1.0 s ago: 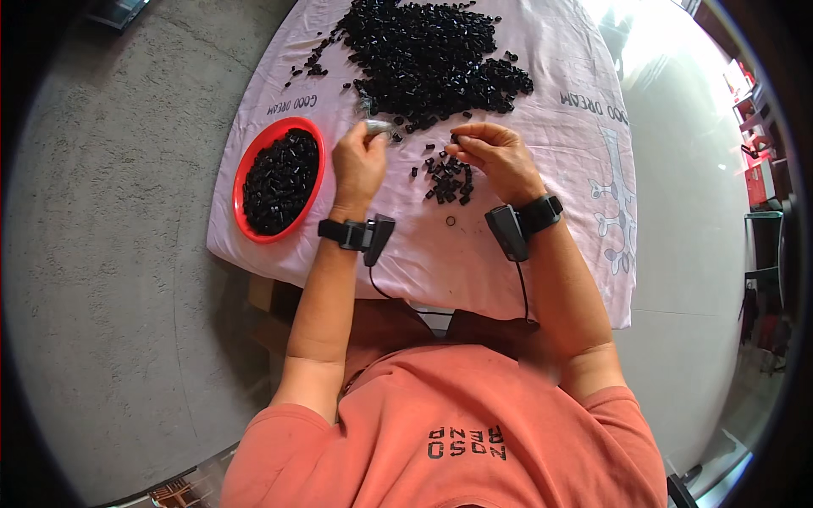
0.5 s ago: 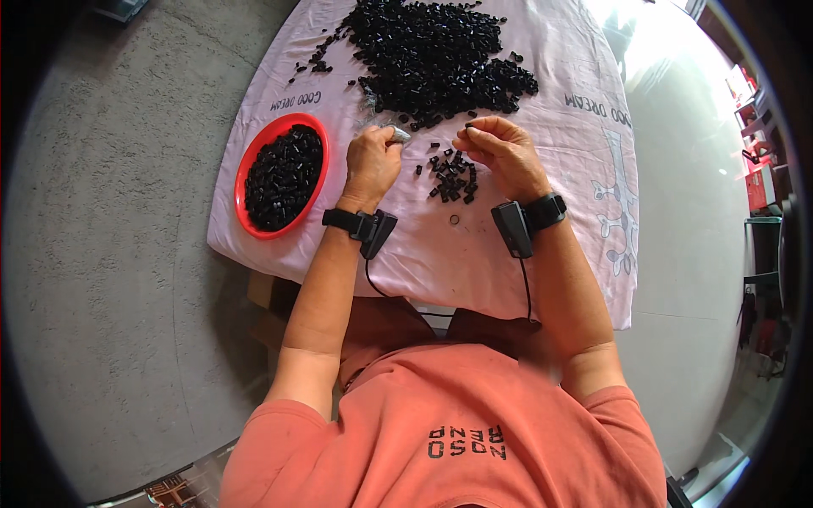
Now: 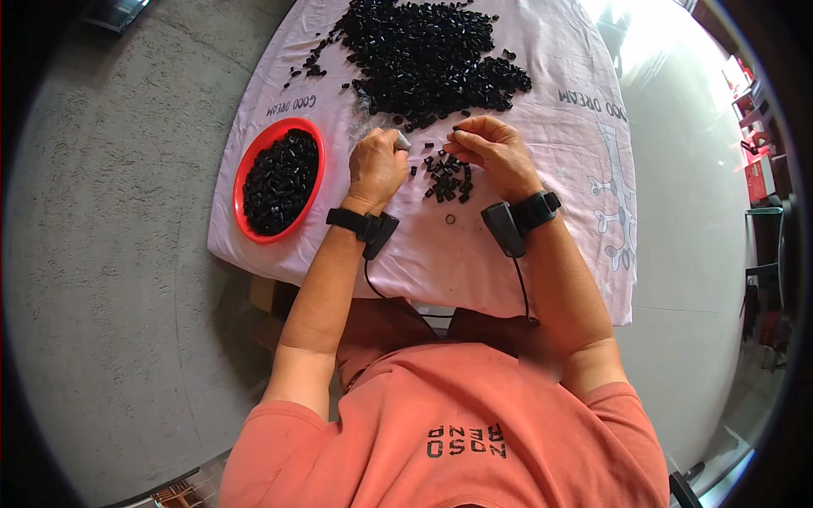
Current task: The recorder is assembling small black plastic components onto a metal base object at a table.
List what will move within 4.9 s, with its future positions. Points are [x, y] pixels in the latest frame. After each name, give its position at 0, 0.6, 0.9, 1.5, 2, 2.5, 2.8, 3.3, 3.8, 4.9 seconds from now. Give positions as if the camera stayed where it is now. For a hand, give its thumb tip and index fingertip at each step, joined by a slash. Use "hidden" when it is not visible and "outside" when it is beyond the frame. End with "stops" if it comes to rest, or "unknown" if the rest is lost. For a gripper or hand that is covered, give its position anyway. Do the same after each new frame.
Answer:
small black plastic piece: [455, 128] [450, 133] [443, 143] [438, 149] [436, 152] [436, 150] [437, 149] [441, 145] [443, 143] [445, 140]
left hand: [401, 151]/[399, 147] [391, 146]/[395, 136] [421, 140]/[426, 131] [420, 147]/[431, 135] [422, 144]/[434, 133] [429, 140]/[436, 126] [431, 138]/[436, 125] [435, 132]/[440, 119] [431, 134]/[436, 119] [406, 112]/[406, 99]
right hand: [460, 133]/[454, 129] [454, 137]/[449, 134] [448, 145]/[441, 140] [444, 150]/[437, 147] [442, 153]/[436, 149] [440, 150]/[432, 148] [442, 148]/[435, 149] [447, 144]/[439, 147] [448, 143]/[437, 140] [454, 138]/[445, 139]

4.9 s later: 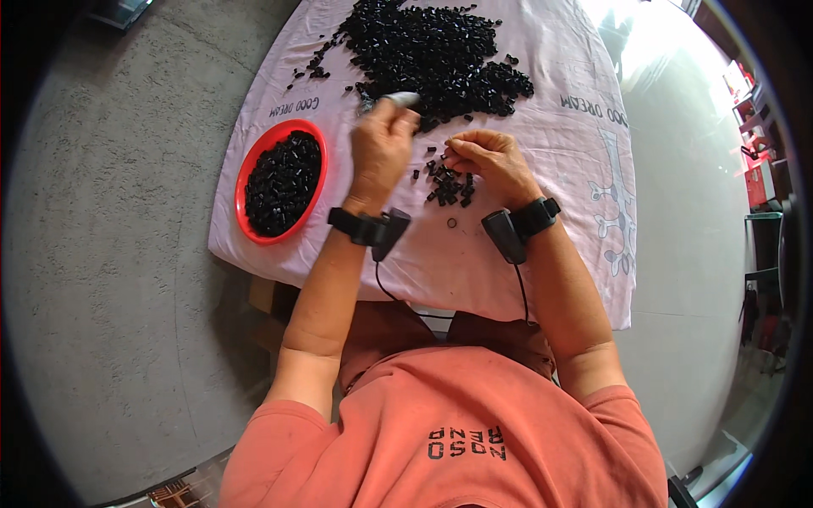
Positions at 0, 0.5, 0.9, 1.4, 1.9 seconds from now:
small black plastic piece: hidden hidden [417, 143] [434, 153] [432, 143]
left hand: [408, 116]/[409, 102] [402, 134]/[400, 128] [411, 145]/[408, 137] [430, 157]/[434, 151] [427, 139]/[430, 145]

